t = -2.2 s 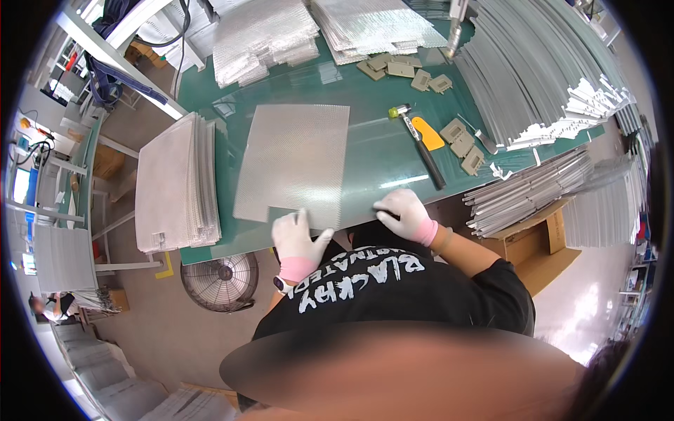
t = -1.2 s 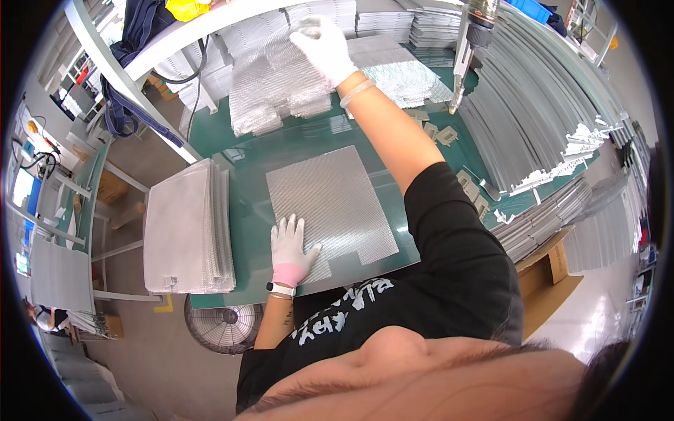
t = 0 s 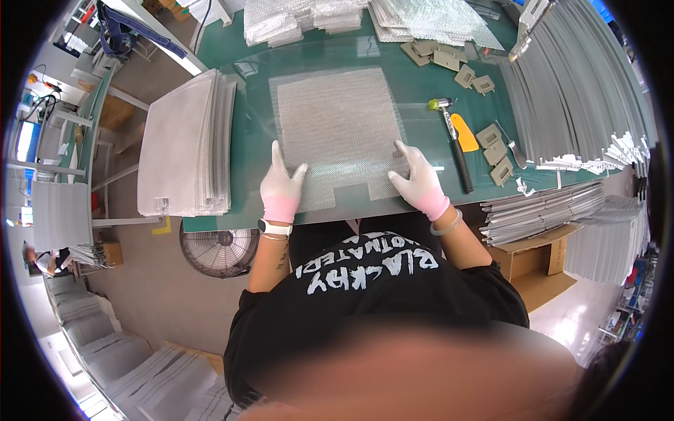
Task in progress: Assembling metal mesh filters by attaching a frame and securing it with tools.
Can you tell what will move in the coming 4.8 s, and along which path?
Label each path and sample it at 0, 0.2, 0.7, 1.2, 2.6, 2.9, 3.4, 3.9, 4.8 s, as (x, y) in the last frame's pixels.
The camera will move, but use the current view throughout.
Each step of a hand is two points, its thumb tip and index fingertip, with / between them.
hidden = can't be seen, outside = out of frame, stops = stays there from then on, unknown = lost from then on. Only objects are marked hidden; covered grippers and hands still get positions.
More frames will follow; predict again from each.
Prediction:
shiny metal mesh sheet: (434, 15) (434, 15) (434, 15) (433, 2) (344, 131) (343, 130) (348, 132) (355, 159) (355, 159)
gray-green plastic latch: (465, 77) (465, 77) (465, 77) (465, 77) (465, 77) (465, 77) (465, 77) (477, 70) (369, 225)
left hand: (306, 167)/(273, 144) (305, 166)/(273, 142) (306, 166)/(276, 142) (308, 160)/(299, 131) (320, 173)/(296, 144) (319, 174)/(296, 144) (321, 177)/(312, 140) (355, 246)/(360, 252) (361, 223)/(368, 232)
right hand: (394, 174)/(398, 141) (392, 172)/(396, 141) (390, 175)/(397, 145) (415, 40)/(436, 17) (399, 165)/(410, 132) (398, 167)/(405, 141) (445, 87)/(454, 71) (473, 66)/(480, 73) (374, 225)/(374, 233)

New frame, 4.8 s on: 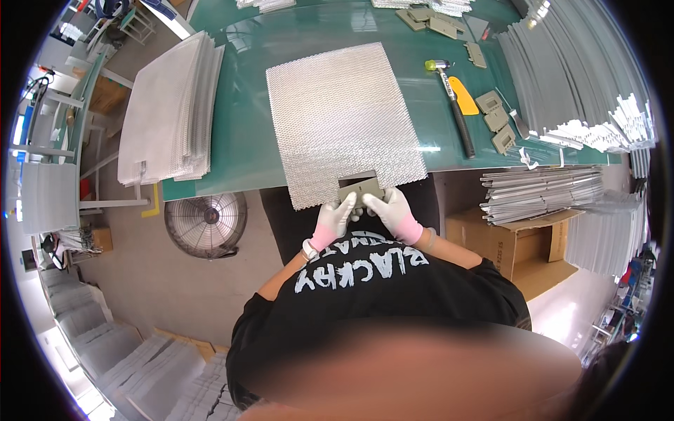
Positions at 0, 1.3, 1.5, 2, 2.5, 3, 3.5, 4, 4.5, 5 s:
shiny metal mesh sheet: (342, 123) (357, 135) (361, 144) (361, 145) (368, 132) (361, 94) (357, 89) (357, 89) (357, 89) (335, 71)
gray-green plastic latch: (360, 192) (399, 201) (402, 204) (404, 202) (394, 187) (374, 145) (357, 140) (357, 140) (357, 140) (323, 116)
aluminum frame strip: hidden hidden hidden hidden hidden (530, 197) (455, 203) (441, 251) (377, 256) (366, 252)
left hand: (352, 191)/(359, 203) (392, 179)/(397, 141) (399, 187)/(402, 150) (394, 188)/(397, 154) (386, 180)/(395, 142) (361, 156)/(369, 129) (427, 206)/(441, 193) (232, 193)/(280, 189) (329, 206)/(300, 180) (375, 109)/(386, 103)
right hand: (366, 193)/(366, 203) (410, 192)/(394, 189) (409, 188)/(401, 188) (401, 188)/(398, 190) (384, 185)/(372, 192) (484, 208)/(478, 201) (363, 248)/(356, 244) (605, 226)/(596, 222) (451, 75)/(441, 78) (414, 158)/(414, 129)

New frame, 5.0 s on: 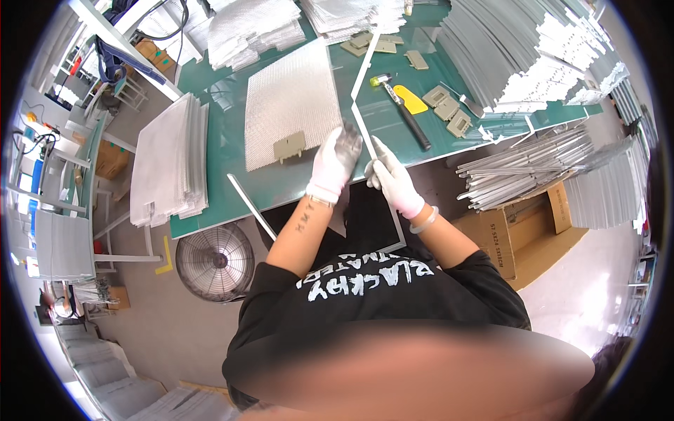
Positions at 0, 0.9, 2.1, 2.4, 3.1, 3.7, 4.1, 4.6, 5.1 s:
shiny metal mesh sheet: (293, 107) (287, 109) (280, 114) (290, 83) outside (280, 66) (302, 106) (287, 105) (336, 209)
gray-green plastic latch: (290, 145) (289, 143) (300, 152) (321, 150) (279, 73) (303, 132) (312, 153) (284, 124) (307, 153)
aluminum frame strip: (353, 258) (373, 177) (357, 262) (357, 254) (317, 164) (316, 161) (318, 161) (298, 139) (312, 153)
left hand: (334, 131)/(343, 125) (338, 121)/(344, 118) (246, 172)/(247, 158) (258, 177)/(230, 151) (209, 101)/(195, 89) (226, 123)/(217, 100) (250, 146)/(240, 132) (212, 144)/(220, 131) (288, 208)/(298, 183)
right hand: (375, 163)/(372, 139) (366, 164)/(361, 144) (351, 123)/(347, 122) (384, 124)/(374, 110) (365, 51)/(384, 66) (376, 57)/(371, 43) (375, 98)/(371, 83) (393, 57)/(388, 46) (436, 203)/(432, 195)

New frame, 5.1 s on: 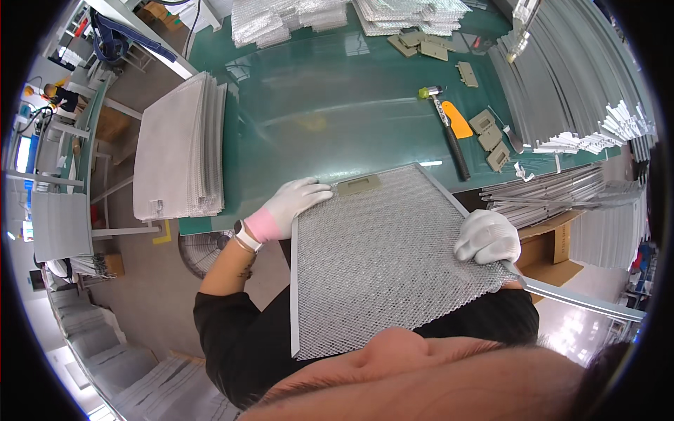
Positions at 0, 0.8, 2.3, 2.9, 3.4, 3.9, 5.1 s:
shiny metal mesh sheet: (384, 258) (385, 259) (350, 134) (349, 154) (334, 175) (322, 159) (321, 162)
gray-green plastic latch: (357, 185) (360, 187) (360, 187) (364, 199) (349, 213) (338, 210) (339, 206)
aluminum frame strip: (357, 177) (359, 178) (362, 194) (366, 206) (351, 220) (340, 217) (340, 213)
left hand: (316, 220)/(330, 195) (297, 197)/(321, 185) (241, 150)/(230, 137) (249, 158)/(239, 140) (248, 151)/(199, 135) (226, 129)/(190, 123) (217, 139)/(193, 133)
right hand: (482, 274)/(478, 260) (490, 277)/(481, 260) (443, 82)/(523, 34) (453, 103)/(407, 79) (399, 120)/(323, 116) (395, 100)/(316, 87) (292, 119)/(274, 99)

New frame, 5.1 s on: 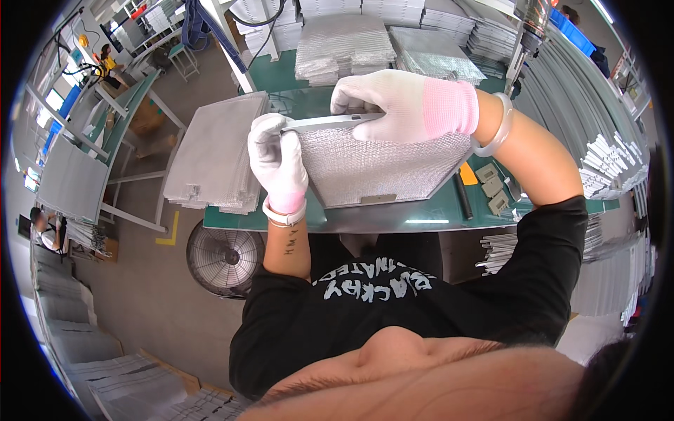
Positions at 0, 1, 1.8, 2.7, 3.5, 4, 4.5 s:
shiny metal mesh sheet: (371, 163) (375, 165) (344, 140) (348, 141) (370, 122) (366, 117) (342, 123)
gray-green plastic latch: (378, 198) (385, 194) (294, 138) (296, 134) (321, 107) stops
aluminum frame strip: (378, 203) (385, 199) (282, 132) (285, 129) (312, 102) (312, 99) (326, 114)
black-handled mallet: (460, 189) (460, 189) (473, 179) (491, 172) (461, 177) stops
power screwdriver with screw feeder: (531, 32) (531, 32) (531, 32) (531, 32) (490, 48) (455, 42) (450, 46)
left hand: (294, 133)/(278, 122) (299, 139)/(280, 124) (431, 148)/(445, 123) (441, 144)/(428, 140) (459, 130)/(448, 133) (452, 138)/(448, 133) (452, 142)/(448, 135)
right hand: (362, 126)/(350, 113) (374, 127)/(368, 107) (476, 200)/(479, 172) (499, 204)/(497, 169) outside (487, 6)/(476, 11) (485, 15)/(445, 1)

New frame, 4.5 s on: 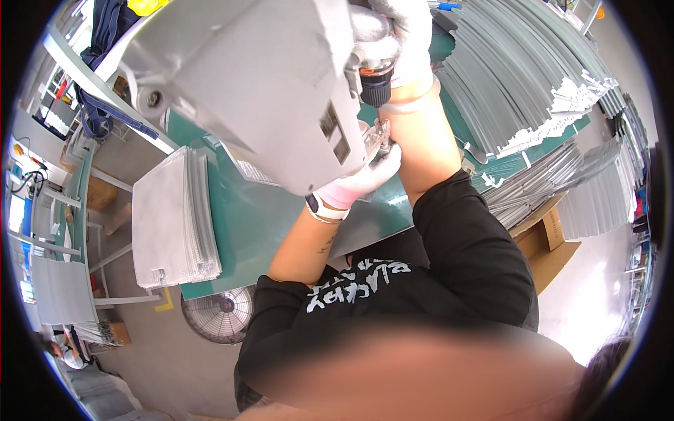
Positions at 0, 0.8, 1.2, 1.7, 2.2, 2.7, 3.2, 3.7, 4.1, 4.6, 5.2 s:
shiny metal mesh sheet: (258, 172) (281, 157) (281, 157) (284, 153) (301, 175) (293, 179) (284, 182) (311, 246) (328, 250) (367, 279) (366, 278)
gray-green plastic latch: (230, 157) (231, 159) (231, 157) (235, 150) hidden hidden hidden (281, 240) (311, 203) hidden hidden
aluminum frame strip: (238, 168) (220, 158) (221, 156) (224, 150) (328, 190) (286, 179) (238, 166) (279, 228) (305, 193) (344, 270) (342, 267)
power screwdriver with screw feeder: (321, 68) (377, 36) (384, 28) (334, 47) (307, 59) (338, 72) (414, 35) (407, 70) (369, 136) (301, 230) (280, 249)
left hand: (390, 145)/(382, 139) (384, 144)/(377, 132) (386, 141)/(382, 133) (388, 140)/(385, 132) (386, 141)/(380, 137) (387, 147)/(374, 141) (366, 203)/(348, 212) (306, 279)/(300, 267) (306, 203)/(286, 180) (345, 276)/(335, 268) (346, 273)/(337, 265)
right hand: outside outside outside outside (347, 4)/outside outside outside outside (458, 3)/(425, 10) (496, 101)/(428, 122) (443, 121)/(358, 73)

